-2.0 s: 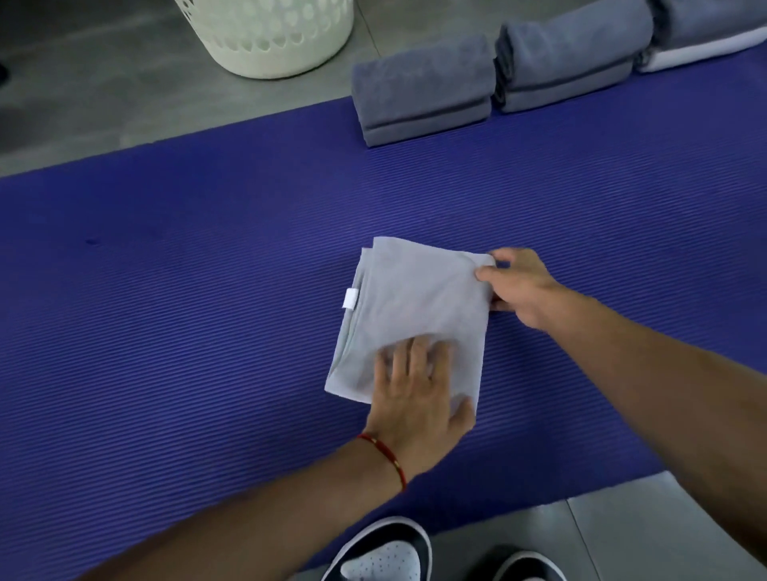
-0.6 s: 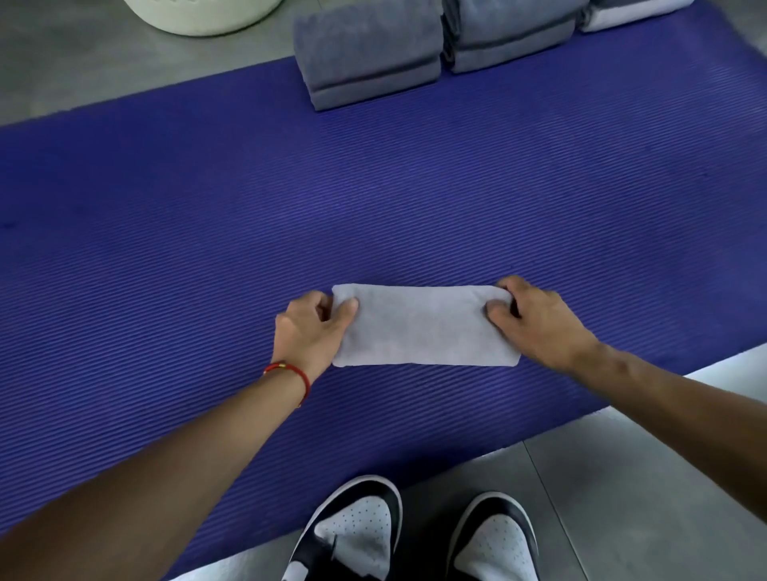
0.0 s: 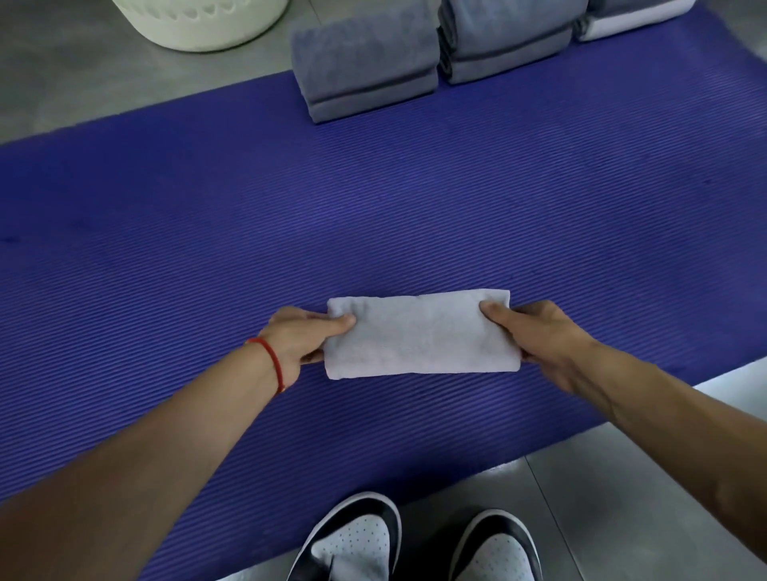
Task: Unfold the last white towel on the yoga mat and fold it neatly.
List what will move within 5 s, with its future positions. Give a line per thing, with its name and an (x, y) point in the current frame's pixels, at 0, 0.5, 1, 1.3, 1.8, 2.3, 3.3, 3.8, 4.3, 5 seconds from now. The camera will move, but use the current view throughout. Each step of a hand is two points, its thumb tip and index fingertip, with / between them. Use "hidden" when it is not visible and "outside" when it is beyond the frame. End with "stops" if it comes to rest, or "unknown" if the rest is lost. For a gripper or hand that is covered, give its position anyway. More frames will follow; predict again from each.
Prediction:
white folded towel: (422, 334) (419, 148) outside outside (359, 17) (362, 24) (367, 16) outside (381, 44) (383, 30)
left hand: (356, 322)/(353, 328) (313, 135)/(324, 162) outside outside (292, 12)/(302, 26) (298, 39)/(296, 62) (309, 30)/(308, 38) (343, 11)/outside (363, 83)/(362, 6) (349, 67)/(366, 15)
right hand: (483, 304)/(483, 329) (496, 81)/(488, 106) outside outside outside outside/(440, 1) outside/(380, 23) (358, 18)/(388, 19) outside/(456, 32) (360, 35)/(384, 22)

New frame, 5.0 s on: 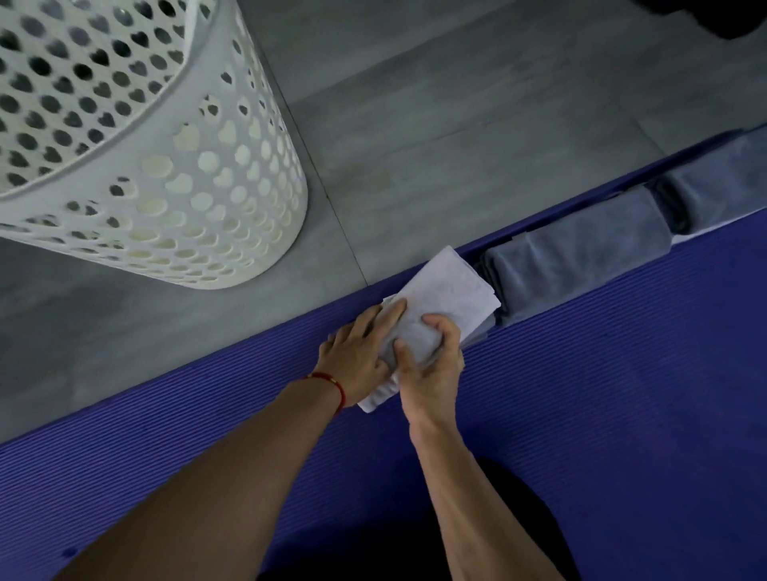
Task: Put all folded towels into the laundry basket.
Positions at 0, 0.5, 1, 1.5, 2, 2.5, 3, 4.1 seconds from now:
white folded towel: (422, 321) (395, 327) outside (54, 72) (151, 200) (211, 220) (195, 225) (78, 285)
gray folded towel: hidden hidden outside (124, 173) (175, 254) (226, 270) (224, 260) hidden
white perforated laundry basket: (150, 132) (150, 132) (150, 132) (183, 115) (216, 118) (237, 125) (239, 122) (114, 208)
left hand: (386, 360)/(401, 300) (360, 403)/(339, 306) outside outside outside outside outside outside
right hand: (397, 340)/(423, 318) (386, 358)/(405, 312) outside (17, 51)/(15, 20) (123, 186)/(127, 172) (201, 201)/(200, 184) (173, 223)/(146, 191) (150, 204)/(124, 188)

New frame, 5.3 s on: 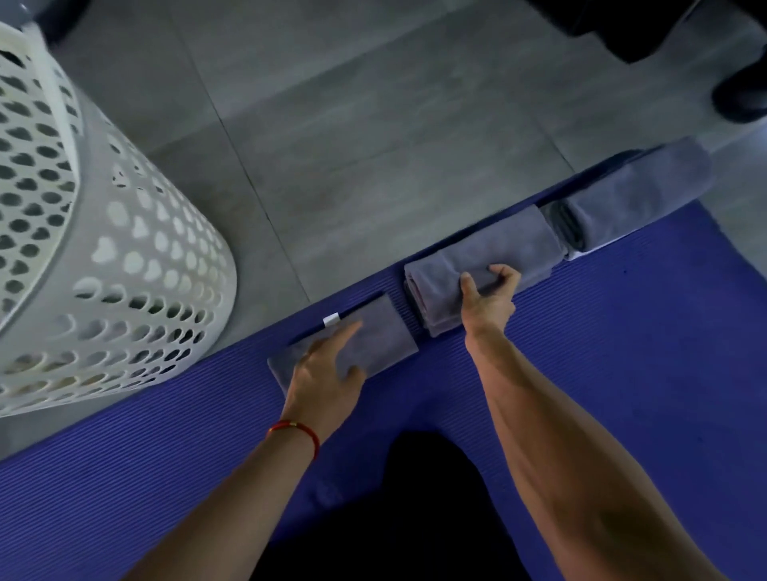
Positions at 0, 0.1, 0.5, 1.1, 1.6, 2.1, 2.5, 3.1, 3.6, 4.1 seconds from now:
gray folded towel: (354, 344) (354, 344) (354, 344) (354, 344) (354, 344) (354, 344) (354, 344) (354, 344) (354, 344) (336, 342)
stack of gray folded towels: (484, 267) (485, 268) (461, 259) hidden (2, 240) (144, 264) (135, 269) (44, 282) stops
white perforated laundry basket: (84, 246) (84, 246) (84, 246) (84, 246) (106, 252) (109, 238) (114, 246) outside outside outside
left hand: (352, 364)/(356, 318) (348, 369)/(353, 323) (257, 400)/(252, 340) outside outside outside outside outside outside/(36, 536) (136, 531)/(132, 468)
right hand: (465, 275)/(489, 270) (463, 274)/(490, 269) (454, 269)/(480, 249) unknown

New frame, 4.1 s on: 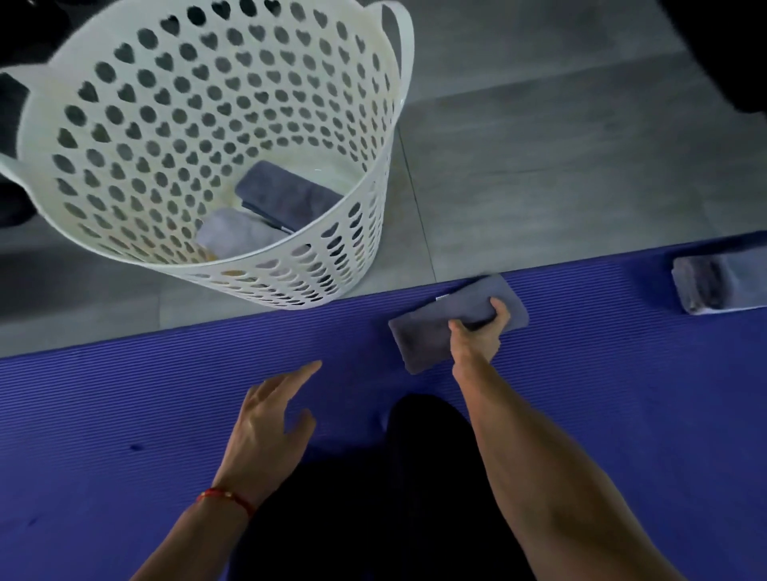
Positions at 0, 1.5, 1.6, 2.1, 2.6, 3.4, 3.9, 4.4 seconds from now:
gray folded towel: (455, 322) (233, 192) (236, 204) (238, 203) (237, 188) stops
stack of gray and white folded towels: (725, 280) (725, 280) (725, 280) (725, 280) (725, 280) (725, 280) (761, 271) (752, 265)
white perforated laundry basket: (228, 150) (319, 177) (320, 175) (320, 189) (285, 173) (306, 212) stops
left hand: (306, 415)/(319, 362) (101, 216)/(106, 172) (99, 214)/(106, 170) (99, 218)/(114, 175) (134, 214)/(149, 197) (761, 357)/outside (657, 269)/(666, 249) (603, 288)/(617, 265)
right hand: (453, 316)/(492, 301) (238, 190)/(265, 165) (237, 216)/(262, 187) (262, 213)/(256, 170) (234, 170)/(211, 161) outside outside (755, 267)/outside

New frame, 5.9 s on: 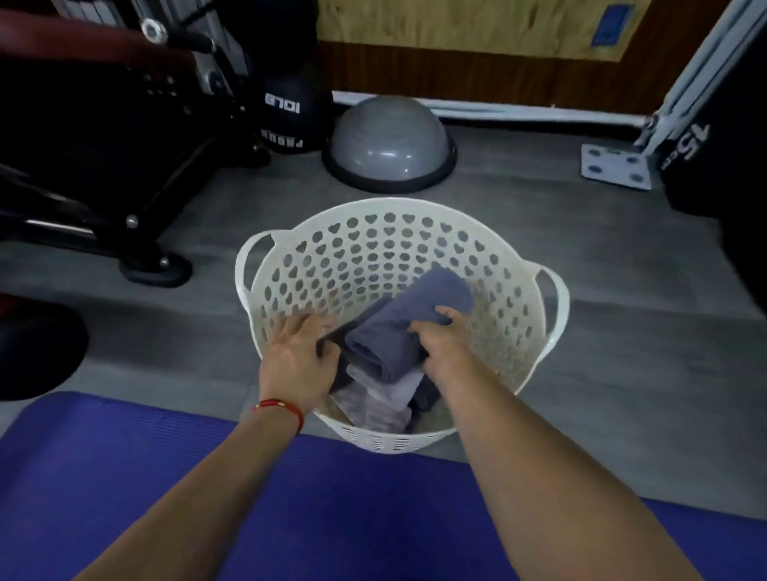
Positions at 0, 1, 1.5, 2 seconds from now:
stack of gray and white folded towels: (405, 329) (396, 365) (394, 378) (393, 383)
white perforated laundry basket: (398, 321) (401, 352) (407, 352) (402, 332)
left hand: (324, 348)/(330, 328) (333, 358)/(334, 340) (326, 360)/(327, 340) (339, 361)/(340, 339)
right hand: (415, 323)/(429, 309) (388, 374)/(416, 371) (356, 396)/(369, 347) (365, 374)/(369, 336)

